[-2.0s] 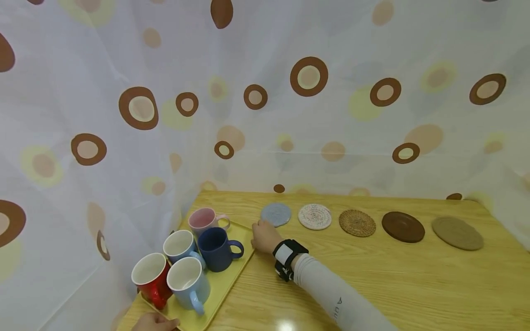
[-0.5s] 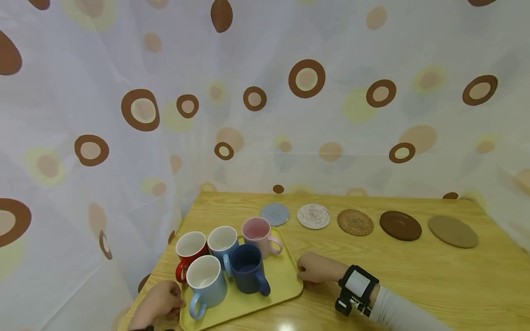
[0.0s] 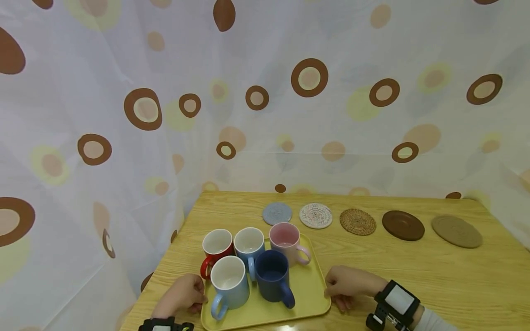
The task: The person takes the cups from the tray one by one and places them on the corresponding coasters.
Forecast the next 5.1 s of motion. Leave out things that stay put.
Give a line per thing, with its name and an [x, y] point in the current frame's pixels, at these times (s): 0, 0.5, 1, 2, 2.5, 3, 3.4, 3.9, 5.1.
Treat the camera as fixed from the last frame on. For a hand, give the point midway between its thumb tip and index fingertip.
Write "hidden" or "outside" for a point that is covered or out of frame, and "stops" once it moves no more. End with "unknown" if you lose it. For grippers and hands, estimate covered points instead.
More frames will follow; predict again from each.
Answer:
yellow tray: [264, 285] [288, 290] [295, 292] [295, 293] [295, 295] [303, 298] stops
red mug: [219, 249] [242, 249] [250, 248] [250, 247] [252, 247] [261, 249] [262, 249] [259, 237] [264, 199]
pink mug: [286, 241] [310, 249] [321, 254] [340, 258] stops
navy blue mug: [272, 274] [296, 282] [304, 286] [320, 292] stops
light blue mug: [250, 247] [273, 251] [282, 253] [298, 255] stops
light blue mug: [230, 281] [251, 284] [258, 287] [279, 288] stops
left hand: [212, 293] [232, 292] [240, 286] [249, 256] [251, 257] [258, 260] [259, 260] [255, 244] [270, 203]
right hand: [332, 293] [360, 309] [367, 310] [351, 275] [355, 279] [366, 285] stops

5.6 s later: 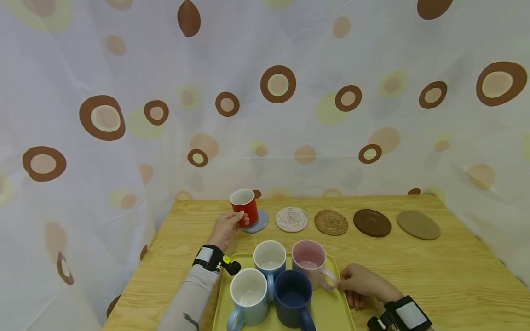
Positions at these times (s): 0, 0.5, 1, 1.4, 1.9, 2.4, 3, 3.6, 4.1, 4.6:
left hand: [252, 211] [257, 214] [259, 216] [252, 214] [231, 235] [229, 270] [232, 280] stops
right hand: [341, 285] [342, 285] [343, 285] [341, 285] [341, 284] [342, 284] [341, 283] [339, 259] [329, 270] [330, 274]

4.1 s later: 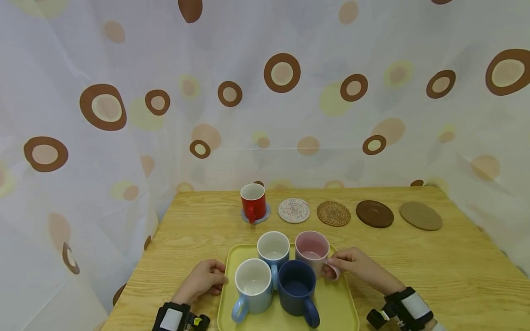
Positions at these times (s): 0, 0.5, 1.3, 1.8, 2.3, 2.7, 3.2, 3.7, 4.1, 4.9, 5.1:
pink mug: [313, 251] [312, 251] [311, 219] [298, 188] [294, 194] [294, 197] stops
right hand: [332, 261] [333, 265] [330, 224] [308, 195] [301, 199] [302, 203] [298, 204] [302, 205] [319, 203] [328, 266] [325, 281]

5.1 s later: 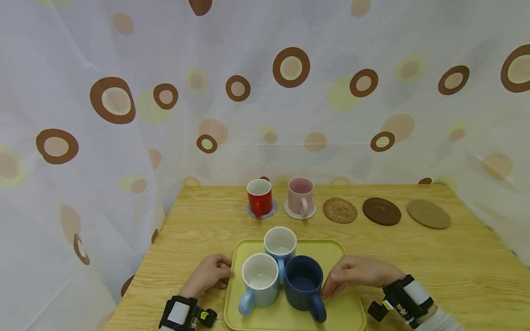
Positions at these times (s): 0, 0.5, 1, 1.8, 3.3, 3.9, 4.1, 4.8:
navy blue mug: [304, 281] [304, 282] [304, 282] [310, 280] [348, 195] [347, 196] [346, 197] [342, 199]
right hand: [332, 278] [326, 296] [324, 301] [338, 290] [355, 207] [350, 202] [348, 204] [346, 205]

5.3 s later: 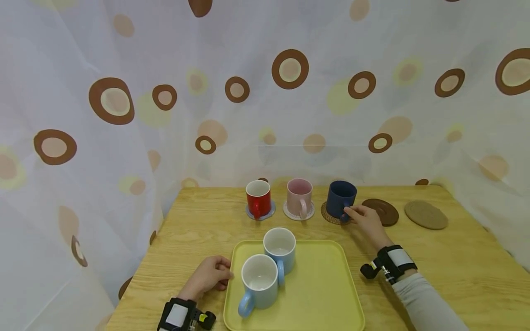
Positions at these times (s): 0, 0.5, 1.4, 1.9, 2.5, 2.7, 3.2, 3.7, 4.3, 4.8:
light blue mug: [280, 249] [280, 249] [280, 249] [280, 249] [280, 249] [280, 249] [283, 251] [286, 252] [312, 238] [363, 202]
right hand: [348, 207] [352, 214] [291, 264] [284, 270] [288, 269] [290, 270] [294, 267] [301, 263] [331, 249] [381, 217]

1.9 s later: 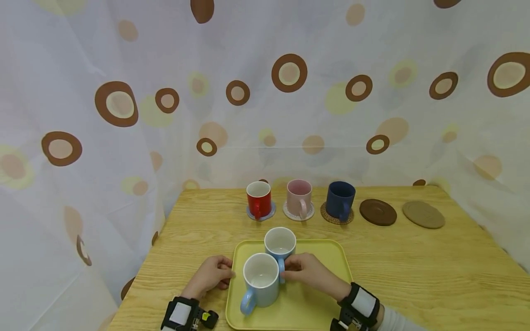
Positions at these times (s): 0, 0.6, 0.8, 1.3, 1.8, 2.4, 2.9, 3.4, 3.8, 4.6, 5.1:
light blue mug: [281, 248] [280, 248] [281, 248] [283, 250] [287, 250] [312, 237] [361, 201] [382, 190] [382, 195] stops
right hand: [285, 268] [289, 268] [291, 268] [294, 266] [302, 262] [330, 247] [379, 215] [391, 198] [391, 200] stops

